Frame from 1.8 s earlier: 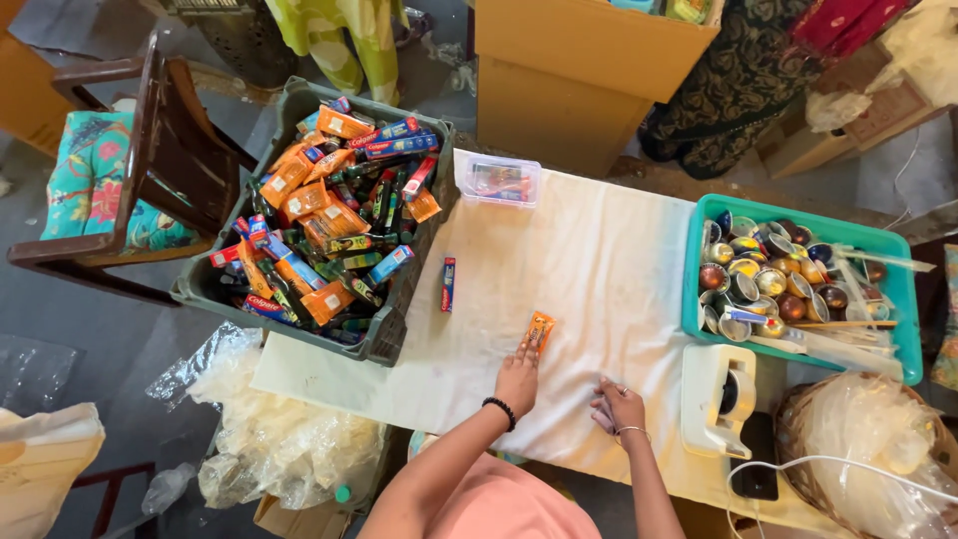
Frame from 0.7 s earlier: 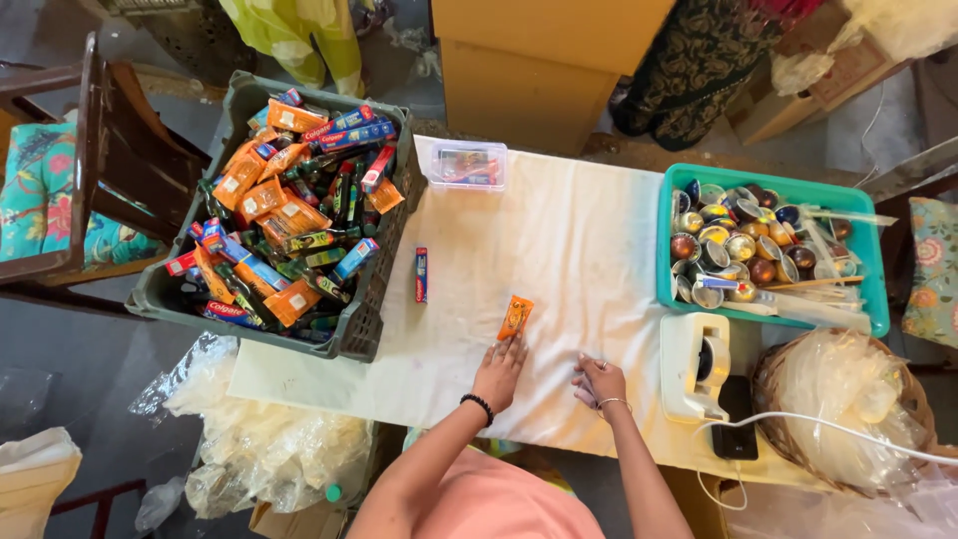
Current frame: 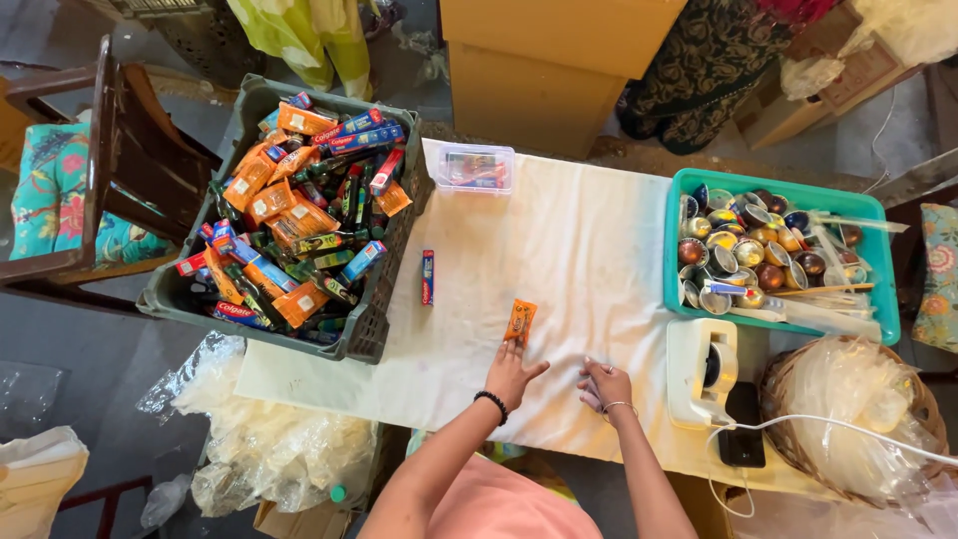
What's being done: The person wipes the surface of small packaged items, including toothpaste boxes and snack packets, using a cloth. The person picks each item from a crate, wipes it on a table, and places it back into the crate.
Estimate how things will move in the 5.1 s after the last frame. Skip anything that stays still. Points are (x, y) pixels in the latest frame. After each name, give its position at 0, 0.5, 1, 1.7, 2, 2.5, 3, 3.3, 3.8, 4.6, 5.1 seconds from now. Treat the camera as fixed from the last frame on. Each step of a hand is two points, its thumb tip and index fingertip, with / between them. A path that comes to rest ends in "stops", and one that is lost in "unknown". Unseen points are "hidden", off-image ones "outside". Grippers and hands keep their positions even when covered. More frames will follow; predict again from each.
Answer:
small orange packet: (519, 322) (522, 322) (518, 318) (516, 327) (520, 329) (519, 331) (506, 324) (514, 326) (512, 321) (525, 353) (528, 354)
small pinkish wiping cloth: (593, 383) (579, 378) hidden hidden hidden (517, 363) (505, 312) (520, 315) (542, 320) (568, 379) (563, 390)
left hand: (517, 382)/(549, 359) (520, 374)/(552, 347) (522, 373)/(523, 367) (514, 407)/(513, 391) (514, 394)/(518, 388) (520, 389)/(521, 385) (515, 391)/(517, 387) (517, 390)/(516, 385) (505, 391)/(509, 375) (511, 399)/(526, 369) (514, 400)/(528, 370)
right hand: (586, 357)/(582, 373) (571, 364)/(579, 359) (544, 338)/(523, 315) (532, 353)/(530, 334) (525, 327)/(514, 296) (511, 352)/(506, 329) (496, 315)/(501, 296) (497, 281)/(509, 291) (522, 301)/(514, 308) (564, 338)/(557, 343) (556, 349)/(557, 348)

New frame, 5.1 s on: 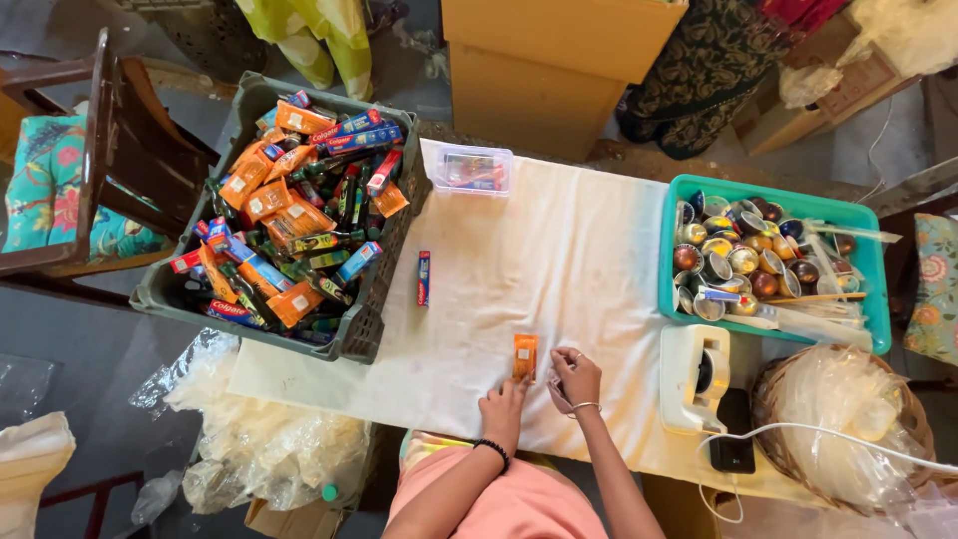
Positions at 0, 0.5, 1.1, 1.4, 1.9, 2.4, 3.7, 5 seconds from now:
small orange packet: (524, 356) (522, 349) (523, 372) (519, 375) (501, 331) (496, 340) stops
small pinkish wiping cloth: (558, 394) (519, 377) (511, 346) (518, 353) (525, 370) (515, 331) (500, 313) (500, 347)
left hand: (510, 402)/(524, 373) (509, 403)/(509, 404) (511, 406)/(515, 410) (507, 407)/(516, 402) (503, 408)/(533, 380) (503, 414)/(495, 357) (501, 419)/(493, 354) (503, 413)/(475, 349)
right hand: (553, 352)/(553, 351) (511, 354)/(523, 329) (510, 310)/(523, 316) (520, 349)/(528, 331) (529, 369)/(524, 359) (523, 349)/(522, 337) (492, 298)/(513, 312) (493, 349)/(488, 344)

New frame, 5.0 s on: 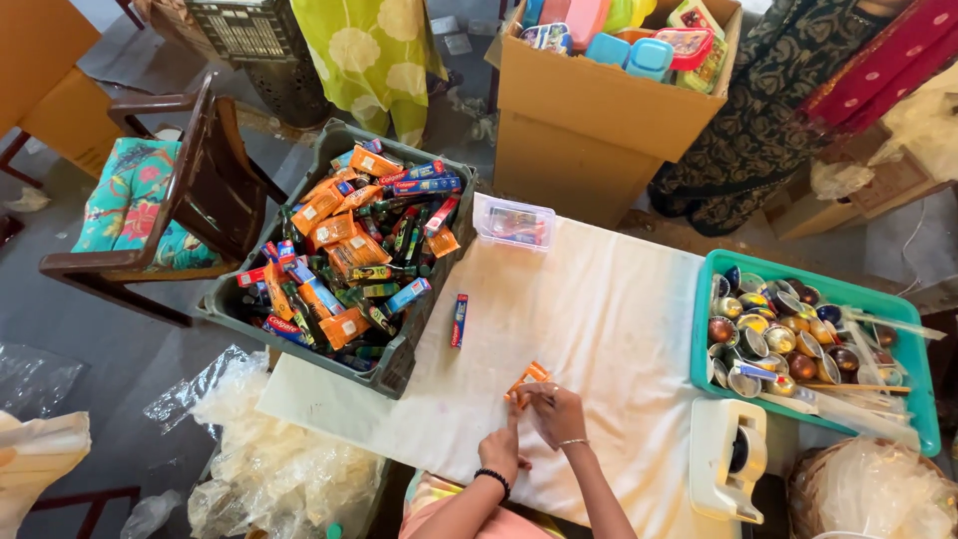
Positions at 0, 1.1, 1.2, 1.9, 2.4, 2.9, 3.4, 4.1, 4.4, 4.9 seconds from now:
small orange packet: (527, 383) (515, 392) (514, 392) (541, 385) (540, 392) (538, 396) (542, 388) (548, 389) (545, 389) (541, 370)
small pinkish wiping cloth: (536, 394) (536, 378) (540, 389) (530, 413) (557, 415) (538, 365) (531, 350) (527, 398) (533, 402) (525, 376)
left hand: (527, 466)/(506, 394) (521, 473)/(504, 419) (518, 471)/(504, 424) (530, 469)/(502, 391) (526, 463)/(544, 404) (532, 466)/(530, 423) (530, 466)/(545, 403) (521, 444)/(508, 397) (514, 460)/(531, 404) (522, 467)/(516, 424)
right hand: (528, 395)/(524, 389) (529, 349)/(545, 364) (532, 365)/(547, 375) (530, 413)/(526, 406) (559, 393)/(553, 380) (524, 362)/(541, 354) (521, 342)/(541, 347) (518, 401)/(538, 396) (522, 391)/(538, 397) (515, 372)/(534, 366)

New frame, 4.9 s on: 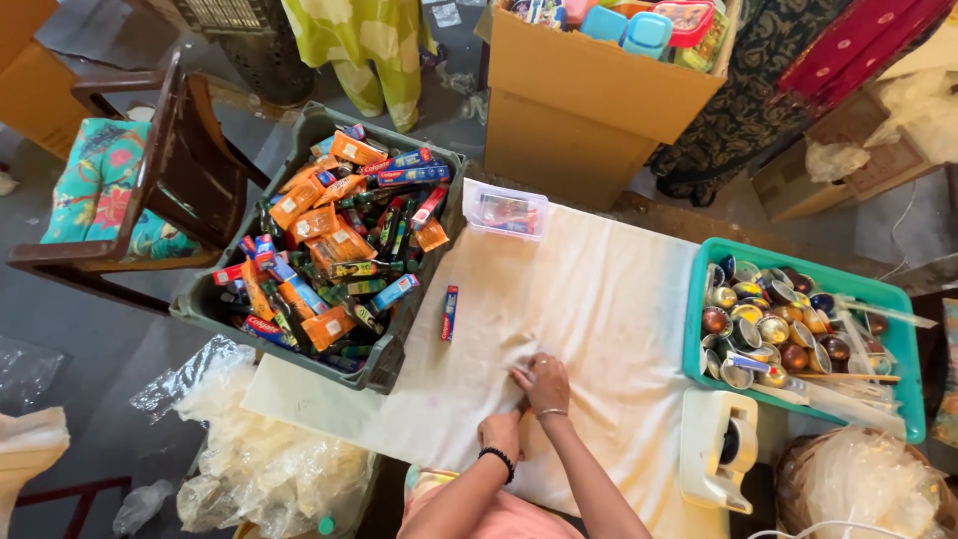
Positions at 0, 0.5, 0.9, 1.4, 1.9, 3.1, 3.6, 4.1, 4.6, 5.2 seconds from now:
small orange packet: (539, 368) (536, 403) (535, 401) (550, 399) hidden (540, 428) (537, 370) (535, 364) (532, 372) (533, 379)
small pinkish wiping cloth: (522, 373) (530, 347) (544, 346) (520, 405) (532, 387) (550, 380) (527, 387) (527, 383) (531, 353) (541, 344)
left hand: (520, 462)/(513, 418) (522, 463)/(530, 388) (518, 462)/(530, 389) (514, 454)/(504, 440) (527, 460)/(512, 432) (511, 452)/(529, 423) (510, 449)/(525, 421) (531, 421)/(530, 388) (530, 419)/(536, 387) (526, 426)/(538, 390)
right hand: (513, 369)/(531, 362) (535, 334)/(537, 354) (543, 334)/(550, 355) (510, 398)/(518, 406) (515, 390)/(527, 384) (552, 366)/(556, 389) (518, 377)/(533, 385) (519, 374)/(531, 368) (516, 354)/(540, 355) (532, 342)/(547, 361)

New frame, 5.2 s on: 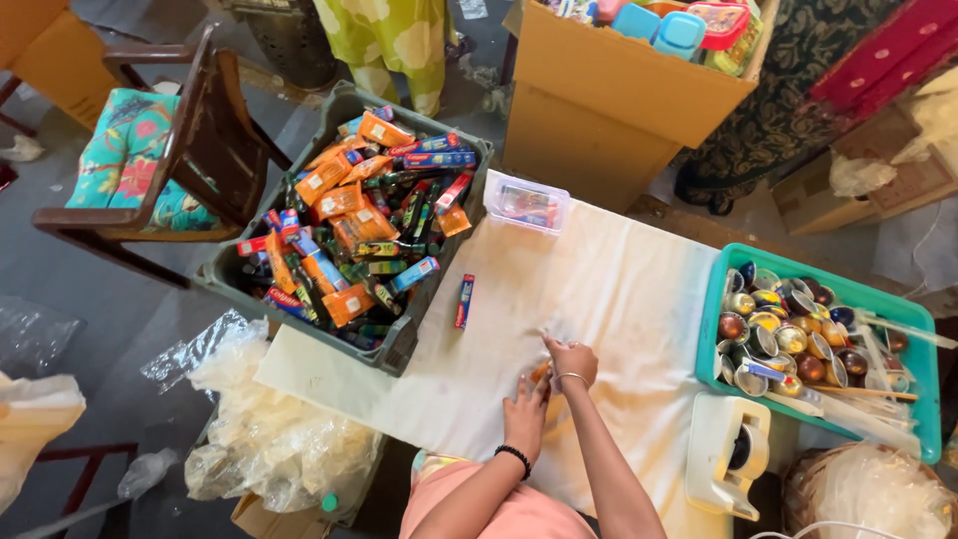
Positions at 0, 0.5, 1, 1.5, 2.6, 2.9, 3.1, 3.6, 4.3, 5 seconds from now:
small orange packet: (540, 373) (548, 340) (542, 330) hidden (560, 346) (556, 369) (567, 361) (545, 384) (558, 330) (561, 324)
small pinkish wiping cloth: (551, 338) (544, 363) (560, 387) (536, 315) (544, 352) (557, 404) (550, 385) (544, 323) (566, 337) (588, 412)
left hand: (530, 419)/(545, 384) (518, 458)/(523, 394) (519, 405)/(548, 364) (518, 424)/(531, 354) (526, 444)/(519, 360) (525, 445)/(544, 385) (532, 415)/(550, 390) (529, 416)/(539, 389) (522, 411)/(544, 388) (549, 430)/(573, 371)
right hand: (542, 335)/(556, 356) (532, 357)/(548, 361) (571, 357)/(557, 361) (524, 314)/(537, 293) (527, 350)/(546, 356) (559, 382)/(564, 405) (546, 375)/(552, 368) (531, 321)/(553, 326) (564, 324)/(570, 333) (597, 383)/(593, 402)

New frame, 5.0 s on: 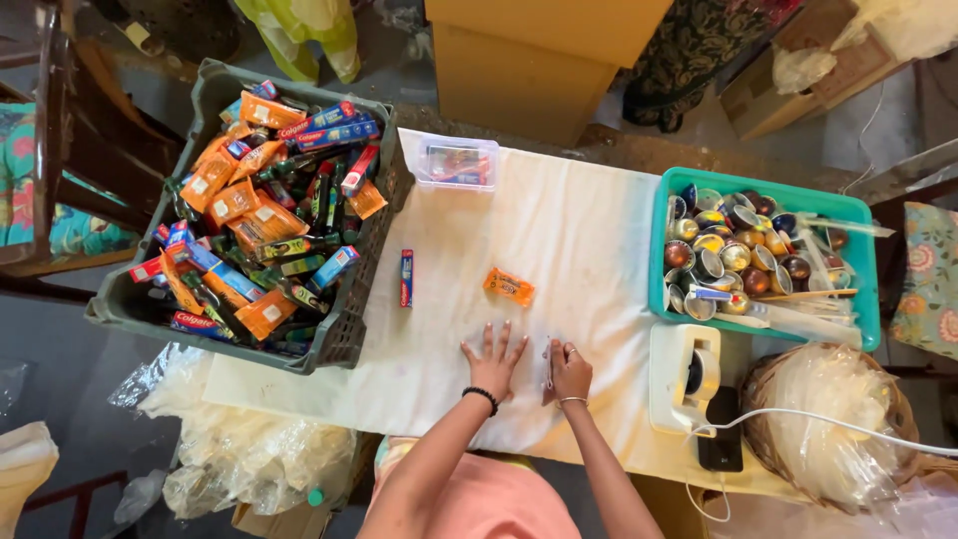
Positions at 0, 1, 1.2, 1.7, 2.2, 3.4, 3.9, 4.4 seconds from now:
small orange packet: (509, 286) (510, 336) (506, 332) (497, 322) (502, 328) (507, 299) (505, 295) (497, 305)
small pinkish wiping cloth: (549, 368) (514, 360) (487, 359) (495, 344) (521, 356) (517, 337) (519, 322) (506, 276)
left hand: (514, 393)/(528, 332) (491, 392)/(506, 363) (491, 398)/(493, 394) (495, 393)/(497, 380) (502, 392)/(504, 383) (493, 388)/(504, 360) (495, 344)/(503, 318) (488, 343)/(494, 339)
right hand: (553, 339)/(554, 357) (526, 331)/(522, 337) (476, 344)/(488, 330) (499, 302)/(508, 313) (524, 365)/(523, 349) (526, 350)/(523, 335) (524, 323)/(531, 310) (512, 282)/(513, 270)

